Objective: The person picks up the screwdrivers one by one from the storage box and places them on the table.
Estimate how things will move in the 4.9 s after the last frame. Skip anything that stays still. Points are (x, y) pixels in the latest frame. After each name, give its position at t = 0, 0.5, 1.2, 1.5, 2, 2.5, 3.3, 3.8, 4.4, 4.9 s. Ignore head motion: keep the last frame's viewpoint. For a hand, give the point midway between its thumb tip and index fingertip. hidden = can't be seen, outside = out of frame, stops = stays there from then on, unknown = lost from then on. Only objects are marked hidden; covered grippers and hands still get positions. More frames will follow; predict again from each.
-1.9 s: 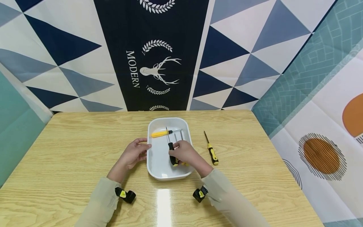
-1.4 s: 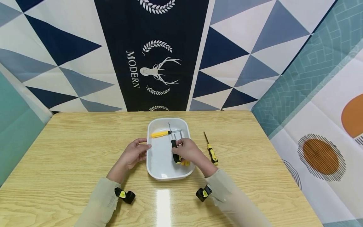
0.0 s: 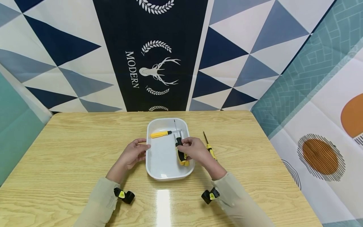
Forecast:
black-handled screwdriver with yellow accents: (180, 144) (182, 143) (184, 142) (185, 141) (186, 141) (188, 140) (191, 139) (195, 139) (199, 138) (202, 139)
right hand: (185, 145) (187, 144) (189, 143) (190, 143) (191, 142) (193, 142) (197, 140) (200, 139) (205, 138) (208, 139)

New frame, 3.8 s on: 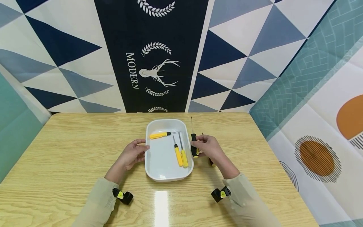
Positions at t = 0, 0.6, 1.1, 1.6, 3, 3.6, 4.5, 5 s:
black-handled screwdriver with yellow accents: (194, 140) (198, 139) (201, 140) (205, 142) (216, 145) (219, 146) (220, 149) (220, 149)
right hand: (199, 140) (204, 140) (206, 141) (210, 141) (221, 144) (224, 146) (225, 148) (225, 149)

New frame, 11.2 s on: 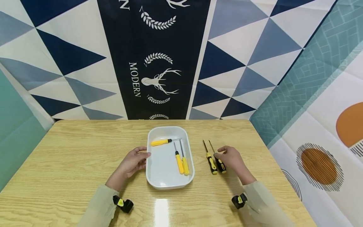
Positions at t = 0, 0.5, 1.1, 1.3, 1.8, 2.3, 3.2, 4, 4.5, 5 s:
right hand: (223, 154) (214, 145) (191, 138) (186, 139) (177, 140) (173, 140) stops

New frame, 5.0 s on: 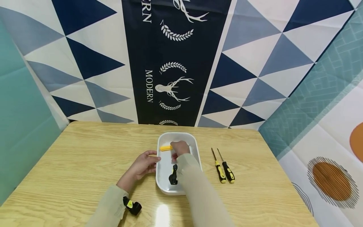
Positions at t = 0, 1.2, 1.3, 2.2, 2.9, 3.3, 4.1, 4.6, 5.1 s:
yellow screwdriver with black collar: (171, 148) (175, 149) (175, 149) (174, 150) (182, 150) (189, 150) (194, 153) (197, 154) (199, 154)
right hand: (179, 146) (180, 147) (180, 148) (179, 150) (187, 149) (194, 149) (199, 152) (202, 153) (203, 153)

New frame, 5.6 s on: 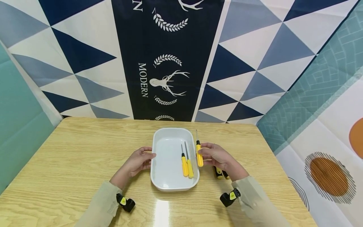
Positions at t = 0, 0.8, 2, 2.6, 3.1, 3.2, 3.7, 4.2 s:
yellow screwdriver with black collar: (199, 151) (205, 151) (215, 153) (219, 154) (222, 153) (223, 153) (228, 154) (231, 156)
right hand: (204, 150) (212, 150) (221, 151) (225, 152) (228, 151) (229, 151) (233, 152) (236, 155)

